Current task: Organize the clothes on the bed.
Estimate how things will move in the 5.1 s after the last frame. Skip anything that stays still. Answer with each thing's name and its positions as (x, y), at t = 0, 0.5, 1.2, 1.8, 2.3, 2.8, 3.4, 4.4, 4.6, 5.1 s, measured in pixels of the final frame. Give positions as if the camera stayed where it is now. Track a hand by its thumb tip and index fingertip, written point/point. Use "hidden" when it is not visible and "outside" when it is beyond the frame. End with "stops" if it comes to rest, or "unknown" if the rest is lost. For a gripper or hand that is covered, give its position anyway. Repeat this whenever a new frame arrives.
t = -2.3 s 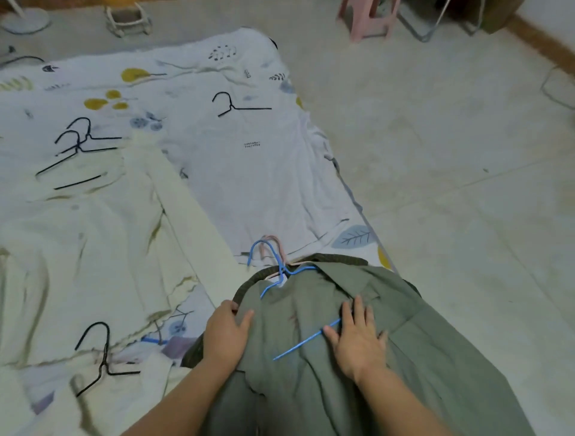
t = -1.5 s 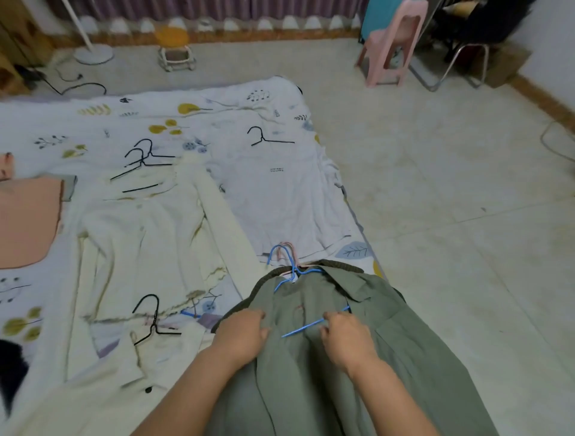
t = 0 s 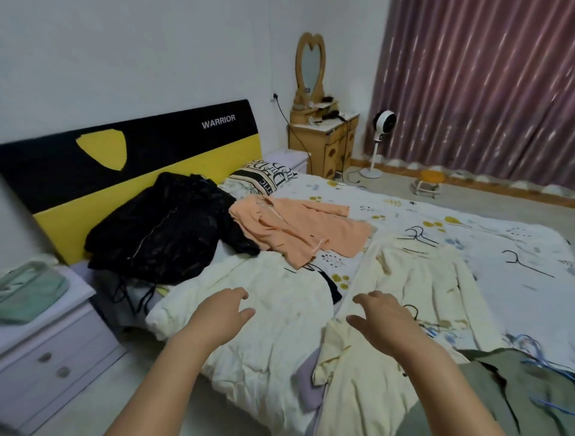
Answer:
cream puffer jacket on a black hanger: (265, 324) (265, 324) (265, 324) (265, 324) (282, 320) (270, 303) (234, 292) (147, 229) (145, 217) (167, 196)
left hand: (254, 303)/(249, 288) (212, 269)/(210, 261) (243, 242)/(244, 238) (263, 251)/(267, 244) (270, 261)/(272, 250) (261, 235)/(259, 235) (207, 212)/(202, 216) (70, 143)/(67, 150) (76, 132)/(73, 137) (117, 119)/(112, 124)
right hand: (345, 310)/(351, 294) (285, 276)/(295, 265) (292, 256)/(300, 253) (303, 271)/(315, 265) (302, 270)/(308, 273) (295, 252)/(299, 257) (261, 238)/(269, 244) (163, 158)/(167, 160) (162, 148)/(167, 150) (185, 131)/(184, 134)

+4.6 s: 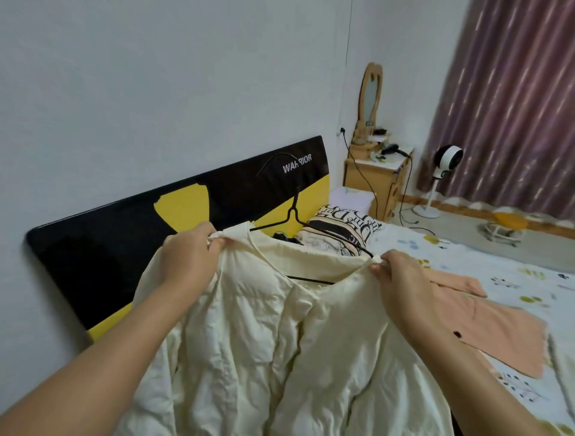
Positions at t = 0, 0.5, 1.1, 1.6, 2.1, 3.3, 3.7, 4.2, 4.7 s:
cream puffer jacket on a black hanger: (287, 355) (289, 276) (288, 267) (278, 292) (371, 342) stops
black T-shirt on a black hanger: (545, 424) (545, 424) (545, 424) (545, 424) (545, 424) (545, 424) (545, 424) (545, 424) outside
left hand: (218, 231)/(213, 242) (247, 188)/(240, 196) (268, 202)/(263, 206) (264, 238)/(263, 228) (266, 250)/(266, 246) (409, 382)/(405, 381) (457, 413)/(455, 404) (479, 413)/(480, 391) (483, 424)/(481, 395)
right hand: (376, 262)/(380, 263) (351, 207)/(354, 212) (325, 233)/(335, 223) (282, 266)/(299, 265) (285, 278)/(289, 281) (459, 422)/(459, 420) outside (521, 427)/(527, 413) (513, 408)/(521, 416)

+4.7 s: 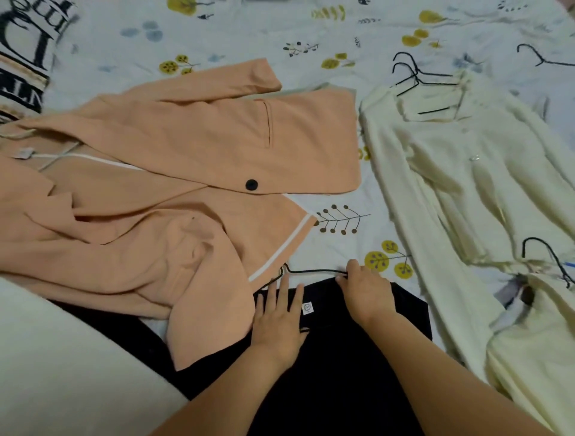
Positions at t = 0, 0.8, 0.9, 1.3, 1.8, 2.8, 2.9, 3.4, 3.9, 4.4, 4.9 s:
black T-shirt on a black hanger: (328, 391) outside outside hidden hidden hidden hidden hidden hidden hidden hidden
left hand: (307, 321)/(298, 276) (307, 405)/(294, 408) outside unknown
right hand: (339, 270)/(348, 270) outside unknown

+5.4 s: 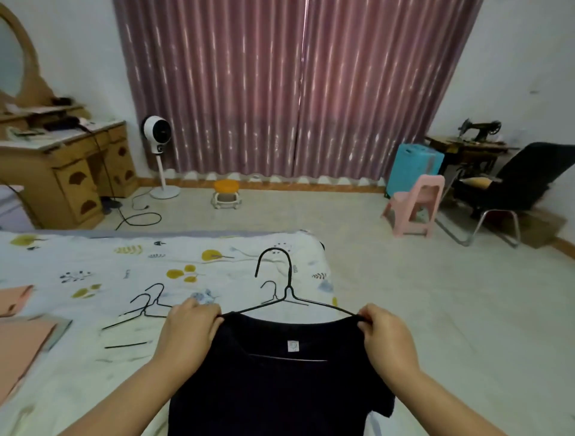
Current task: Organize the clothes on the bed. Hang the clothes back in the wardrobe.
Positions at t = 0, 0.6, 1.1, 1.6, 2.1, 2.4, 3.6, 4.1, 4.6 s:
black T-shirt on a black hanger: (274, 391) (278, 378) (286, 427) (286, 427) (286, 427) (286, 427) hidden hidden hidden
left hand: (217, 334)/(213, 334) (245, 301)/(238, 279) (235, 370)/(233, 365) outside/(185, 425) unknown
right hand: (363, 320)/(358, 320) (321, 303)/(323, 280) (295, 386)/(289, 376) outside/(225, 430) unknown

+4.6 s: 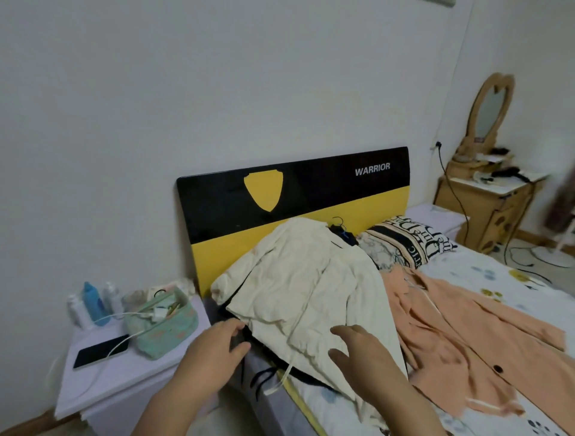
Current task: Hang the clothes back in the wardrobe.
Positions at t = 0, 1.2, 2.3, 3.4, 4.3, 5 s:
cream puffer jacket on a black hanger: (310, 297) (310, 297) (325, 271) (310, 234) (247, 249) (176, 329)
left hand: (250, 334)/(246, 315) (295, 225)/(296, 220) (310, 239)/(312, 230) (286, 189)/(287, 194) (197, 197)/(200, 198) (25, 275)/(24, 294)
right hand: (327, 342)/(326, 319) (347, 234)/(350, 234) (346, 247)/(355, 248) (351, 207)/(357, 204) (320, 193)/(328, 200) (227, 222)/(243, 234)

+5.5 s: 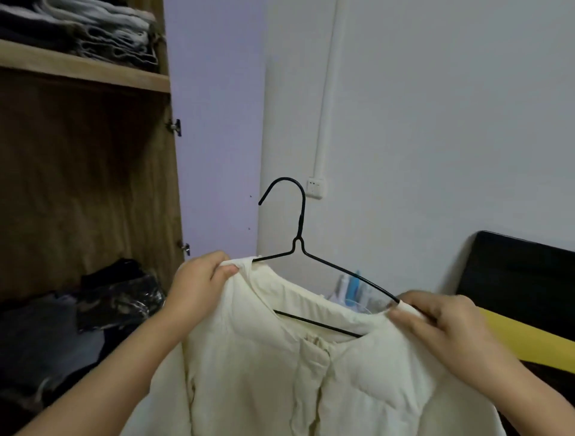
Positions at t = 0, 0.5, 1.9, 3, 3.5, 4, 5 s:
cream puffer jacket on a black hanger: (305, 382) (131, 335) outside outside outside outside hidden
left hand: (234, 260)/(226, 277) (71, 232)/(81, 235) outside outside outside (81, 206)/(80, 202) (279, 254)/(287, 251)
right hand: (386, 312)/(396, 327) (164, 266)/(170, 274) outside outside outside (114, 216)/(119, 217) (290, 269)/(299, 268)

